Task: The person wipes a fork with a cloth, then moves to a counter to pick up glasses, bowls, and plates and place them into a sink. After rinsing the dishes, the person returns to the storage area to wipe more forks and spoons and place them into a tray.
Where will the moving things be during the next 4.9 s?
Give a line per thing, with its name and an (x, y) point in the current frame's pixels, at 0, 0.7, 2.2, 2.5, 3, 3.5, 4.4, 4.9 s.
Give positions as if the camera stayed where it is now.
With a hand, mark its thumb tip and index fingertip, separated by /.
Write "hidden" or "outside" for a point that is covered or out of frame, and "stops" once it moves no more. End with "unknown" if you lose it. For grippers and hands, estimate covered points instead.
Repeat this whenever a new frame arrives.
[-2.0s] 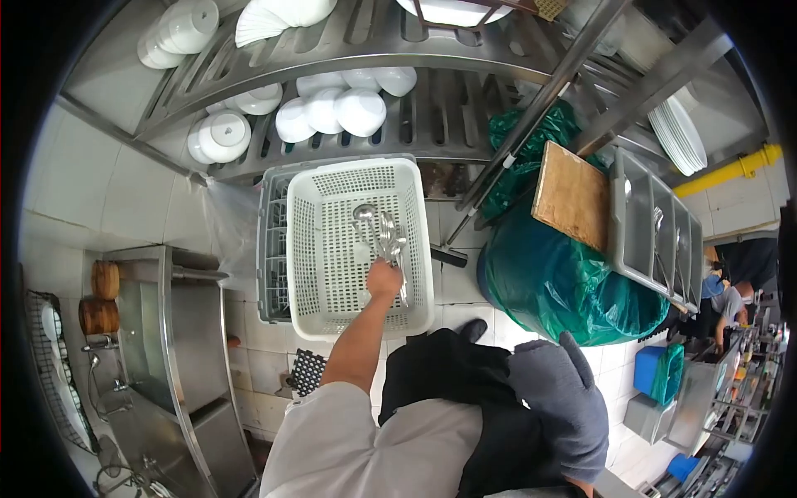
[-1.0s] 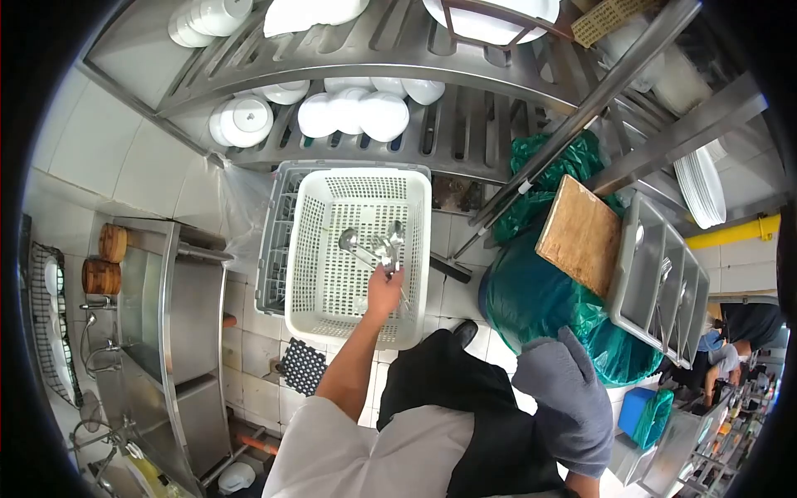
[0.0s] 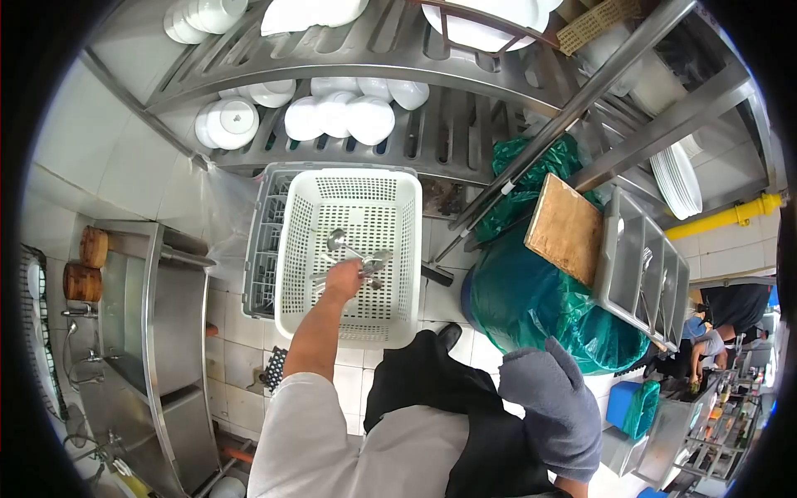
grey cloth: (553, 405) (552, 412) (595, 430) (599, 438) (626, 445) (642, 430) (622, 448) (630, 433)
bunch of steel forks and spoons: (361, 269) (341, 240) (351, 246) (390, 288) (579, 413) (621, 434) (595, 421) (600, 424)
small steel ladle: (341, 243) hidden hidden hidden (571, 387) (584, 386) (605, 386) (621, 369)
left hand: (359, 276)/(357, 269) (359, 245)/(346, 255) (362, 254)/(363, 254) (402, 291)/(409, 290) (583, 416)/(589, 417) (620, 444)/(620, 437) (599, 433)/(594, 430) (603, 436)/(595, 437)
right hand: (535, 388)/(530, 369) (533, 396)/(531, 376) (566, 421)/(581, 387) (583, 432)/(589, 420) (617, 440)/(623, 432) (638, 421)/(643, 413) (613, 442)/(625, 436) (627, 410)/(633, 412)

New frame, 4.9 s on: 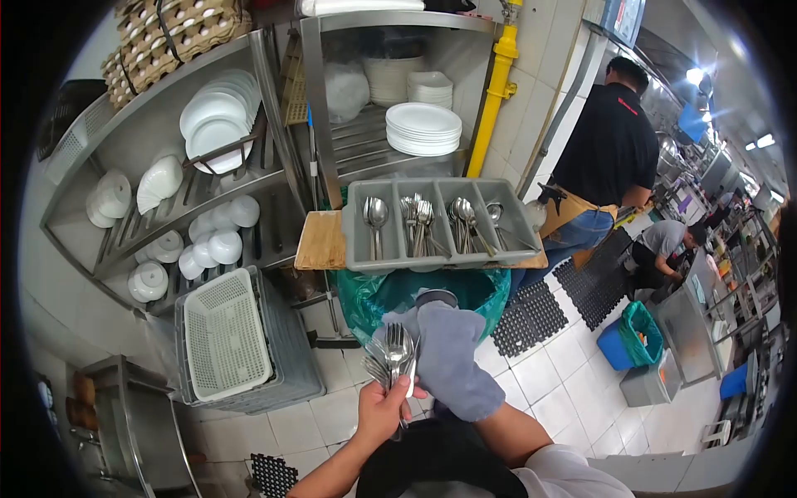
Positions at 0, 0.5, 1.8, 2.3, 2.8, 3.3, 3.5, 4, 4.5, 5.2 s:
grey cloth: (451, 357) (496, 366) (500, 339) (496, 335) (525, 315) (542, 343) (551, 296) (497, 346) (500, 325) (511, 326)
bunch of steel forks and spoons: (394, 365) (422, 344) (428, 348) (422, 344) (435, 342) (439, 339) (439, 353) (425, 342) (426, 345) (433, 362)
small steel ladle: (432, 309) (470, 286) (503, 217) (503, 217) (503, 217) (503, 217) hidden hidden hidden hidden
long steel spoon: hidden hidden hidden (454, 318) (488, 312) (534, 263) (543, 233) hidden hidden hidden
steel spoon: hidden hidden hidden hidden (445, 322) (450, 323) (452, 337) (455, 340) (450, 340) (480, 330)
left hand: (408, 375)/(414, 383) (439, 351)/(443, 360) (456, 358)/(460, 362) (448, 355)/(451, 359) (464, 355)/(464, 360) (458, 349)/(464, 355) (457, 366)/(465, 359) (455, 352)/(455, 356) (453, 359)/(454, 366) (460, 371)/(463, 375)
right hand: (405, 334)/(423, 333) (458, 368)/(469, 354) (467, 331)/(468, 312) (460, 326)/(476, 304) (482, 306)/(493, 293) (519, 336)/(533, 314) (521, 285)/(533, 271) (470, 329)/(474, 317) (464, 307)/(471, 292) (478, 288)/(480, 288)

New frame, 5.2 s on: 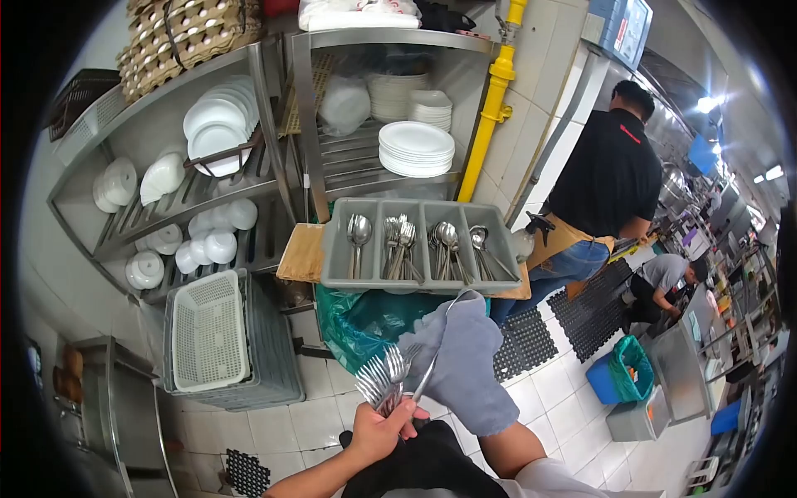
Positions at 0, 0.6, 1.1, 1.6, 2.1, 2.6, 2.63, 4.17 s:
grey cloth: (463, 361) (454, 370) (409, 383) (432, 350) (420, 379) (413, 403) (412, 398) (437, 376)
bunch of steel forks and spoons: (384, 386) (369, 379) (361, 374) (360, 372) (363, 378) (353, 376) stops
steel spoon: (432, 361) (438, 279) hidden hidden hidden hidden hidden hidden
steel fork: hidden hidden hidden (386, 364) (398, 345) (391, 305) (383, 306) hidden
left hand: (409, 399)/(414, 403) (382, 390)/(400, 387) (386, 383)/(394, 392) (383, 388)/(393, 396) (384, 389)/(397, 398) (371, 387)/(386, 393) (369, 387)/(387, 391) (381, 394)/(392, 398)
right hand: (431, 319)/(436, 319) (411, 363)/(421, 336) (371, 376)/(379, 357) (394, 333)/(418, 325) (375, 384)/(384, 341) (370, 375)/(378, 365) (367, 386)/(378, 368) (404, 364)/(414, 335)

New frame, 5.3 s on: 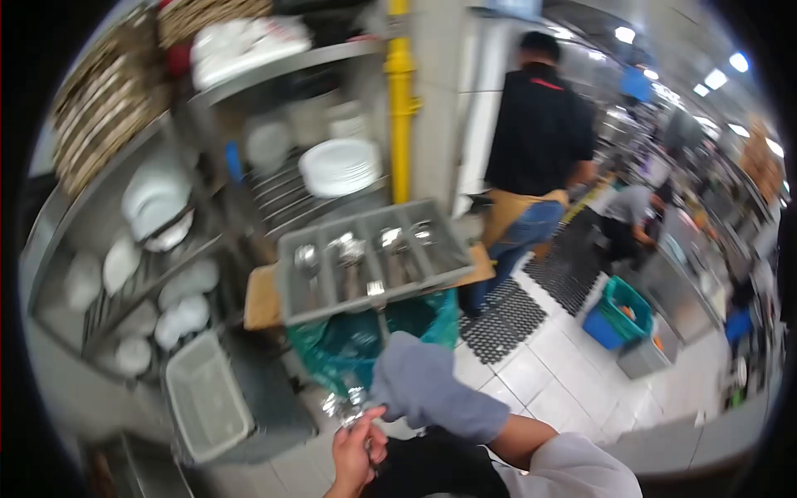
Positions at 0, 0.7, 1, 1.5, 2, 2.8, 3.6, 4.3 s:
grey cloth: (430, 388) (372, 399) (389, 387) (387, 363) (403, 398) (421, 399) (397, 414) (370, 419)
bunch of steel forks and spoons: (352, 411) (335, 402) (325, 404) (346, 405) (292, 415) (366, 403) (351, 411) (327, 406)
steel fork: hidden hidden (353, 380) (356, 389) (311, 381) (368, 355) (350, 337) hidden
left hand: (364, 419)/(379, 410) (350, 407)/(372, 405) (350, 408)/(368, 408) (360, 415)/(371, 420) (315, 415)/(331, 412) (383, 411)/(394, 417) (364, 424)/(377, 435) (345, 415)/(353, 418)
right hand: (404, 400)/(403, 387) (341, 405)/(327, 373) (347, 387)/(348, 365) (351, 359)/(354, 349) (398, 393)/(391, 364) (386, 403)/(391, 386) (361, 417)/(358, 395) (339, 422)/(325, 397)

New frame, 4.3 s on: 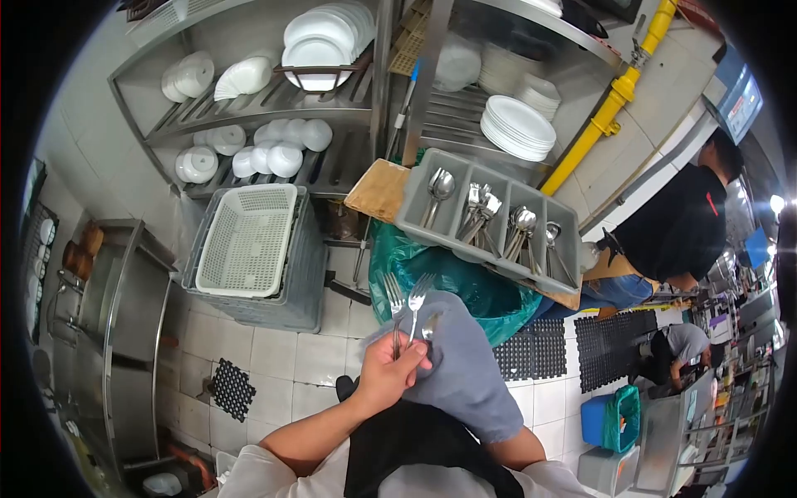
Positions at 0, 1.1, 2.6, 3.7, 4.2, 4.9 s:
grey cloth: (458, 364) (505, 342) (500, 363) (500, 348) (459, 378) (464, 360)
bunch of steel forks and spoons: (406, 324) (427, 324) (445, 324) (438, 346) (428, 322) hidden
steel fork: hidden hidden (464, 329) (465, 343) (471, 264) hidden
left hand: (419, 343)/(421, 350) (432, 352)/(430, 357) (447, 346)/(457, 357) (430, 373)/(437, 384) (424, 350)/(427, 365) (424, 340)/(434, 344)
right hand: (424, 348)/(429, 316) (468, 311)/(484, 299) (470, 342)/(477, 337) (462, 309)/(492, 277) (425, 355)/(436, 343) (428, 347)/(432, 334)

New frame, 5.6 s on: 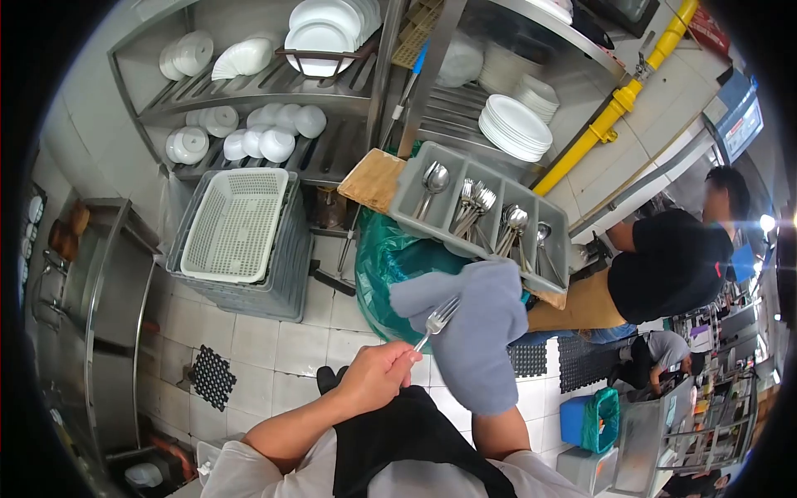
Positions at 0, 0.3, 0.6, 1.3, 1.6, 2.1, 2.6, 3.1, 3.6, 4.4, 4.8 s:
grey cloth: (476, 330) (467, 366) (462, 361) (456, 366) (454, 367) (450, 305) (413, 346) (461, 331) (553, 322) (336, 102) (355, 85)
steel fork: (433, 326) (414, 308) (442, 320) (463, 267) (458, 262) hidden hidden hidden hidden hidden hidden
left hand: (414, 353)/(417, 359) (399, 343)/(407, 345) (422, 351)/(427, 352) (425, 352)/(423, 358) (427, 364)/(412, 360) (400, 372)/(392, 346) (384, 328)/(390, 324) (376, 281)/(389, 267) (473, 323)/(471, 315) (415, 79)/(408, 53) (430, 72)/(421, 46)
right hand: (463, 291)/(473, 278) (432, 353)/(426, 323) (429, 353)/(439, 346) (423, 345)/(447, 309) (411, 361)/(406, 319) (419, 304)/(427, 276) (404, 349)/(403, 305) (499, 313)/(504, 275) (504, 339)/(503, 305) (480, 318)/(478, 290) (456, 295)/(464, 269)

